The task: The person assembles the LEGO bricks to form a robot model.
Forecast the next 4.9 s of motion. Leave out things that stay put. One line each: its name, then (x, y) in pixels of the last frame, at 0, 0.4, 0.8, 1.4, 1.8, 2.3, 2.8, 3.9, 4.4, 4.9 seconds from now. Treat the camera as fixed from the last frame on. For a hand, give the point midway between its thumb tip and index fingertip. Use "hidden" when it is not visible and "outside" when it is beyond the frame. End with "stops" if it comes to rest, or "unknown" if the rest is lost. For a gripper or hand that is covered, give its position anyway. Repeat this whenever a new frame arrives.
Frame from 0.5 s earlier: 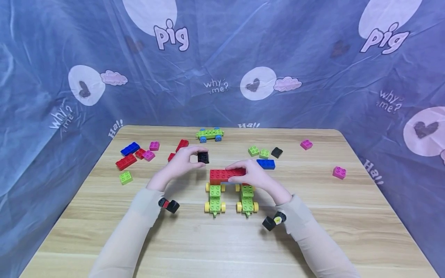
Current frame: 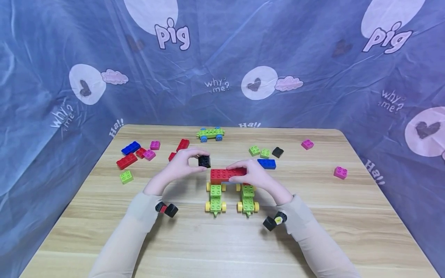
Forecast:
black square brick: (204, 161) (207, 167) (209, 171) stops
left hand: (211, 162) (214, 169) (216, 173) stops

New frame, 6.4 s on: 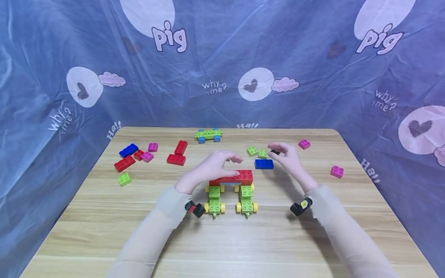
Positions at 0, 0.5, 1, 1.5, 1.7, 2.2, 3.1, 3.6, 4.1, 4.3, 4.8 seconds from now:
black square brick: (275, 152) (275, 152) (275, 151) (276, 151) (275, 151) (276, 151) (277, 149) (273, 150) (267, 153) (265, 156) (258, 165)
right hand: (274, 150) (280, 151) (281, 151) (280, 151) (279, 151) (279, 152) (280, 149) (277, 150) (269, 153) (267, 157) (260, 167)

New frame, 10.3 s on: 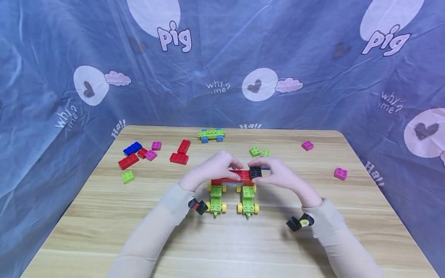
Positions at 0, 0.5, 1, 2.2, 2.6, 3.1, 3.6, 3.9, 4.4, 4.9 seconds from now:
lime green square brick: (128, 177) (128, 177) (128, 177) (128, 177) (128, 177) (128, 176) (128, 176) (135, 173) (161, 163) (188, 153)
left hand: (246, 174) (230, 164) (199, 153) (142, 165) (134, 172) (132, 176) (132, 176) (139, 174) (167, 163) (195, 153)

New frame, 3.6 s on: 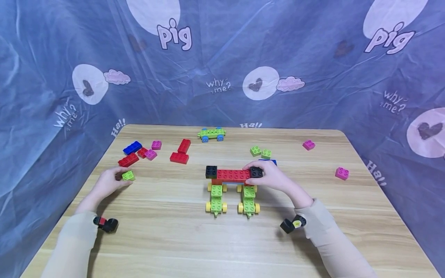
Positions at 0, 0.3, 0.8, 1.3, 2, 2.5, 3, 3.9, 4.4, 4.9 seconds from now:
lime green square brick: (128, 176) (135, 173) (161, 163) (188, 153) (220, 156) (227, 164) (226, 168) (227, 170) stops
left hand: (132, 176) (139, 174) (167, 163) (195, 153) (227, 157) (235, 166) (235, 170) (235, 173) stops

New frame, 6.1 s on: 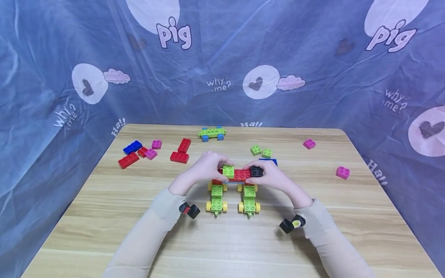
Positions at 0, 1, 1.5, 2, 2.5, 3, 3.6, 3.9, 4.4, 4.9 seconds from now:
right hand: (248, 176) (250, 174) (258, 165) (274, 151) (275, 148) (274, 147) (273, 150) stops

